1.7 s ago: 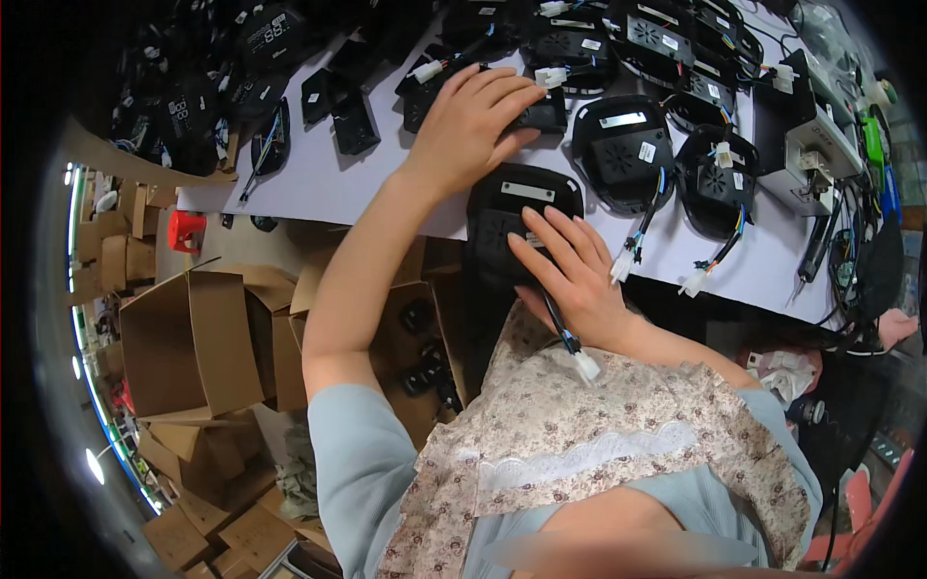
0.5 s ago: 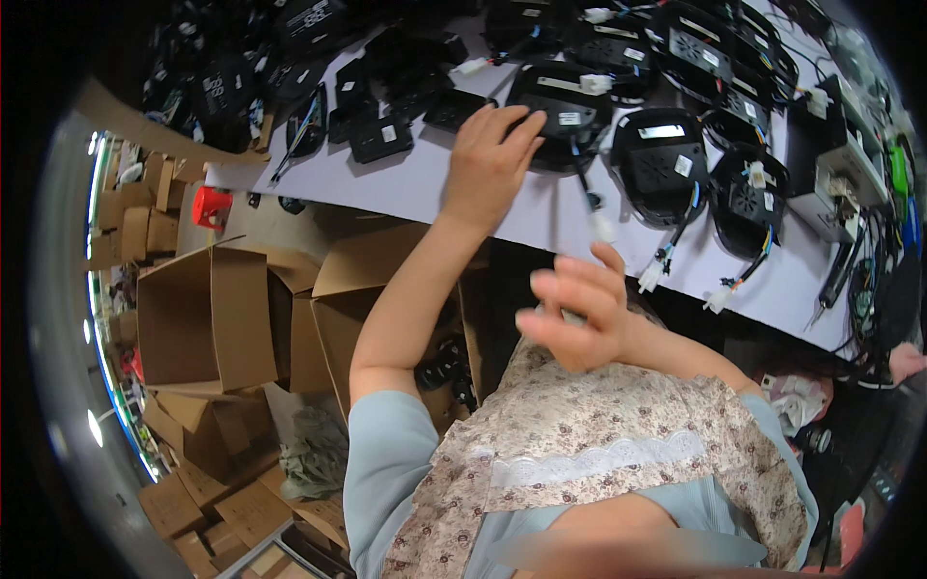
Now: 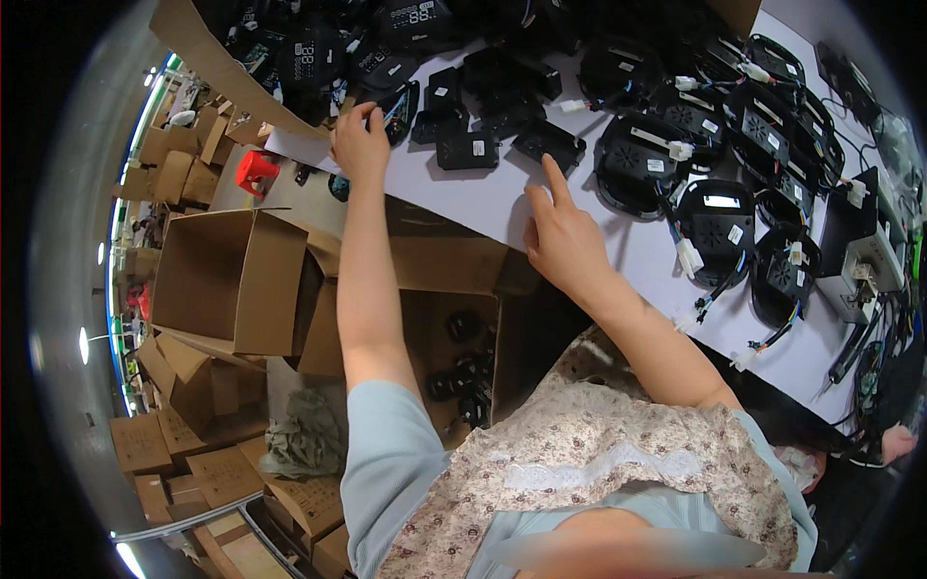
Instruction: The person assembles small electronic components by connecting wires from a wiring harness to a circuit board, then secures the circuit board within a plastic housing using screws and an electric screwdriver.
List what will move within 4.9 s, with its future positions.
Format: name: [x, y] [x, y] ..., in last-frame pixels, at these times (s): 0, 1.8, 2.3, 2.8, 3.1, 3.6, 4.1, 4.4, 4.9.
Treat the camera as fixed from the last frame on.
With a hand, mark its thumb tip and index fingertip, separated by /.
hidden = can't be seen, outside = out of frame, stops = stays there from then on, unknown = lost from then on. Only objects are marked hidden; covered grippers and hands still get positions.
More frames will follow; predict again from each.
black oval housing with wire harness: [398, 113] [504, 193] [495, 195] [522, 219] [514, 220] [523, 227] [526, 223] [524, 226] [516, 234]
black rectangular plastic cover: [549, 145] [596, 321] [568, 251] [520, 207] [522, 217] [535, 210] [543, 203] [541, 207] [514, 223]
left hand: [382, 109]/[373, 108] [474, 254]/[484, 226] [464, 155]/[451, 149] [495, 252]/[492, 245] [508, 280]/[511, 269] [502, 232]/[485, 193] [515, 208]/[503, 195] [519, 230]/[507, 209] [506, 276]/[499, 270]
right hand: [541, 233]/[536, 196] [610, 341]/[624, 260] [570, 247]/[588, 191] [527, 199]/[542, 168] [518, 218]/[540, 180] [536, 207]/[558, 177] [548, 200]/[569, 174] [543, 206]/[567, 177] [507, 237]/[521, 203]

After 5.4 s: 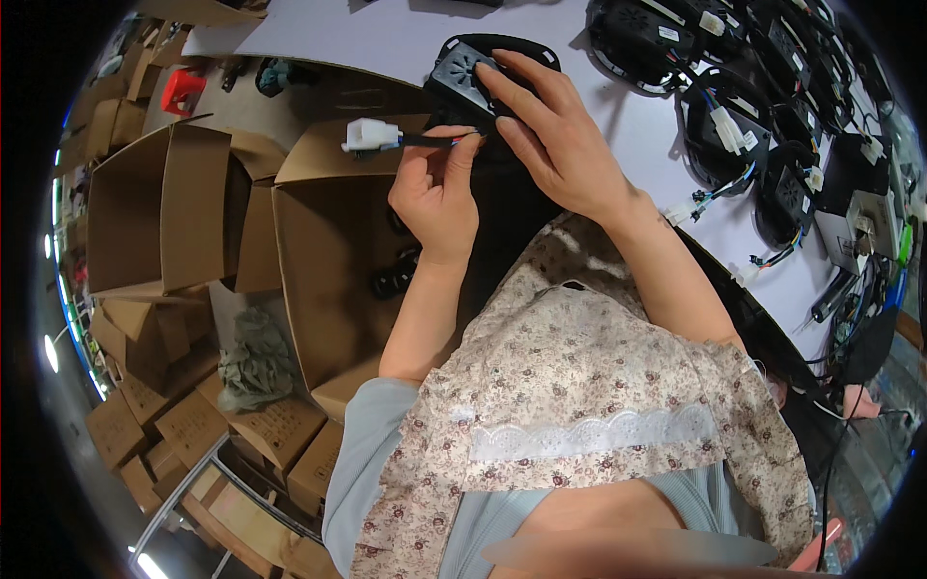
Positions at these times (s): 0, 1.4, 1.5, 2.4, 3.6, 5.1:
black oval housing with wire harness: [495, 93] [543, 103] [548, 108] [464, 131] hidden outside
black rectangular plastic cover: [477, 83] [525, 112] [536, 113] [459, 157] hidden outside
left hand: [471, 138]/[459, 131] [487, 151]/[474, 107] [494, 159]/[484, 120] [420, 161]/[414, 121] unknown
right hand: [500, 123]/[484, 74] [563, 158]/[536, 112] [574, 163]/[549, 114] [557, 210]/[592, 122] [855, 271]/[864, 239] [764, 246]/[760, 220]

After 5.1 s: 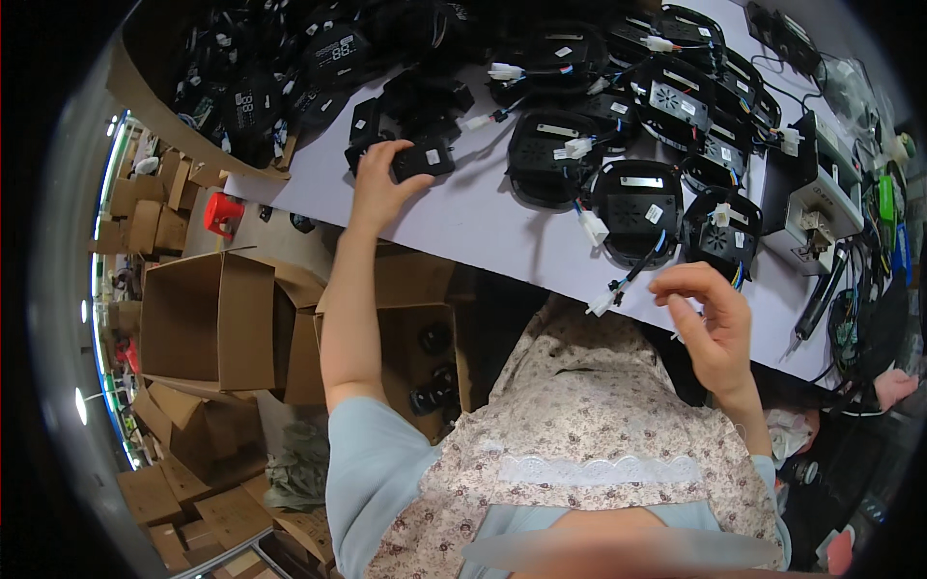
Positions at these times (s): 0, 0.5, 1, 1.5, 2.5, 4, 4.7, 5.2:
black oval housing with wire harness: hidden hidden [250, 85] [294, 129] [479, 205] [479, 205] [488, 224] [493, 224]
black rectangular plastic cover: [422, 161] [518, 247] [482, 306] [489, 284] [505, 274] [507, 271] [477, 233] [474, 236]
left hand: [427, 181]/[408, 147] [533, 300]/[524, 278] [270, 86]/[232, 78] [312, 145]/[303, 133] [482, 255]/[485, 228] [494, 314]/[488, 275] [477, 268]/[467, 268] [478, 273]/[471, 267]
right hand: [672, 303]/[659, 283] [520, 262]/[534, 214] [496, 325]/[466, 303] [515, 275]/[484, 279] [544, 244]/[506, 243] [506, 288]/[524, 211] [482, 254]/[483, 207] [488, 256]/[482, 224]

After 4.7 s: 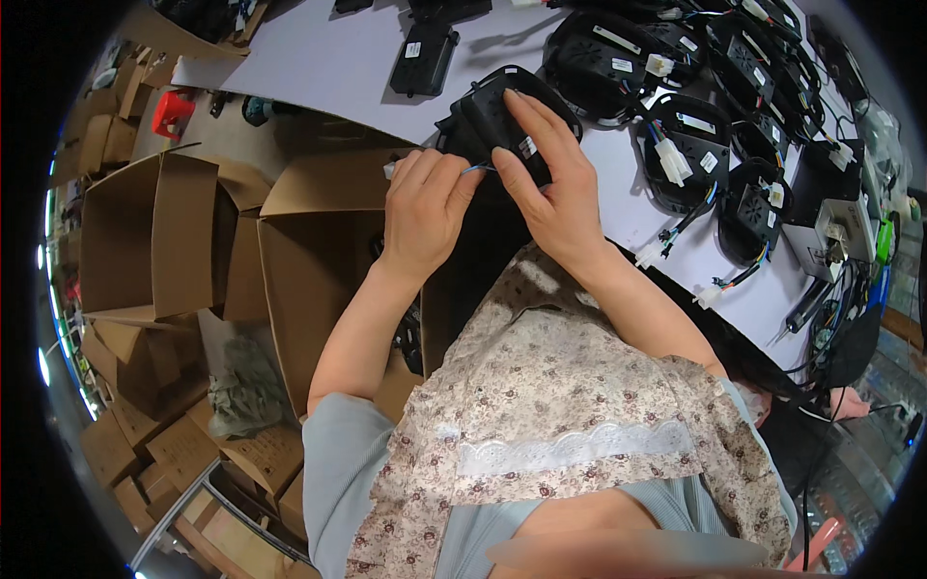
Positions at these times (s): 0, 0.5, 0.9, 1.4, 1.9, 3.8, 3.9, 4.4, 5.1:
black oval housing with wire harness: [514, 123] [521, 123] [528, 128] [529, 130] [515, 138] [482, 105] [472, 99] [494, 49] [494, 49]
black rectangular plastic cover: [505, 130] [496, 132] [504, 133] [503, 136] [496, 143] [481, 118] [469, 109] [489, 50] [489, 50]
black electric screwdriver: [808, 301] [808, 301] [808, 301] [808, 301] [808, 301] [808, 301] [808, 301] [808, 301] [849, 337]
left hand: [480, 175]/[466, 173] [481, 181]/[474, 172] [493, 185]/[487, 173] [493, 177]/[483, 168] [499, 187]/[489, 164] [493, 152]/[492, 97] [473, 140]/[472, 87] [418, 91]/[408, 32] [710, 223]/[749, 204]
right hand: [497, 159]/[510, 101] [501, 163]/[503, 121] [510, 160]/[514, 117] [506, 182]/[503, 128] [518, 191]/[515, 133] [535, 219]/[524, 162] [519, 242]/[504, 187] [819, 335]/[823, 321] [860, 357]/[854, 309]

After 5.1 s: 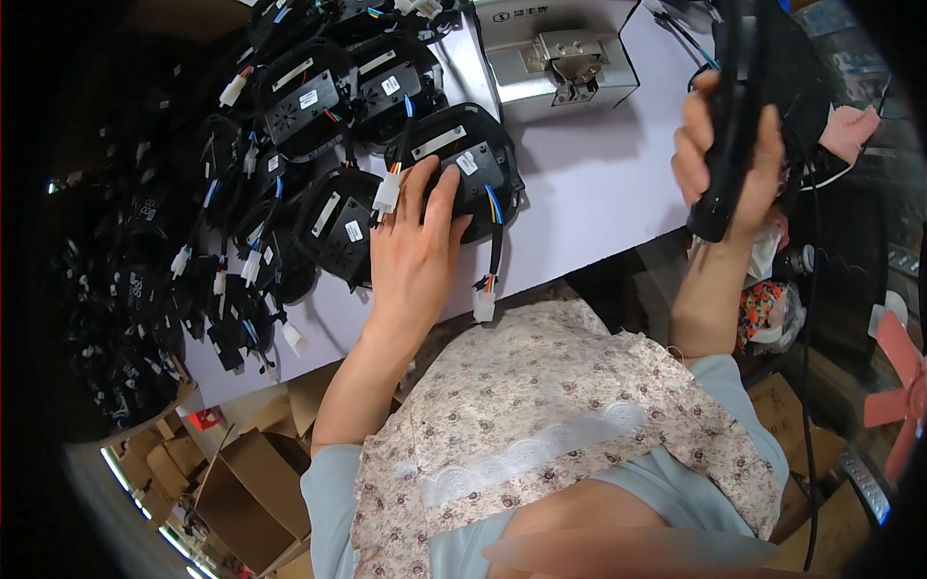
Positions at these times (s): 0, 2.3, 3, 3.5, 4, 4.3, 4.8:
black oval housing with wire harness: [458, 171] [500, 196] stops
black electric screwdriver: [733, 116] [707, 29] [496, 115] [495, 115] [461, 150] [477, 136] [472, 143]
left hand: [453, 219]/[448, 169] [499, 241]/[515, 191] [527, 258]/[525, 209] [497, 235]/[462, 194] [508, 240]/[464, 190] stops
right hand: [782, 118]/[699, 74] outside [398, 151]/[433, 71] [481, 30]/outside [386, 140]/[414, 76] [386, 161]/[393, 101] [394, 202]/[396, 147]

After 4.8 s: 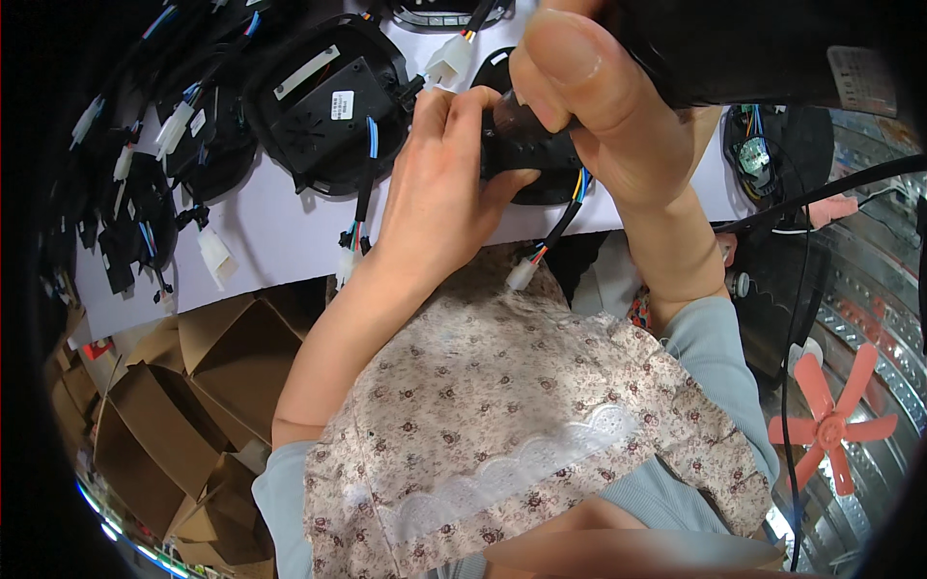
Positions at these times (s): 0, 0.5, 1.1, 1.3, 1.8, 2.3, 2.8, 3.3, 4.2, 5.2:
black oval housing with wire harness: [530, 127] [536, 123] [538, 119] [538, 120] [470, 256] hidden hidden hidden hidden hidden
black oval housing with wire harness: [327, 104] [327, 104] [327, 104] [327, 104] [327, 104] [327, 104] [327, 105] [411, 164] [412, 159] [417, 159]
black electric screwdriver: [688, 65] [697, 51] [696, 43] [686, 40] [824, 124] [814, 168] [828, 185] [849, 147] [670, 114] [525, 48]
left hand: [515, 175]/[495, 105] [518, 172]/[496, 103] [515, 168]/[492, 100] [513, 167]/[495, 99] [442, 322]/[373, 290] [317, 333]/[320, 338] [326, 189]/[312, 131] [414, 216]/[415, 157] [426, 203]/[403, 146] [430, 198]/[401, 145]
right hand: [489, 69]/[544, 3] [520, 65]/[571, 8] [512, 55]/[569, 11] [472, 88]/[521, 23] unknown

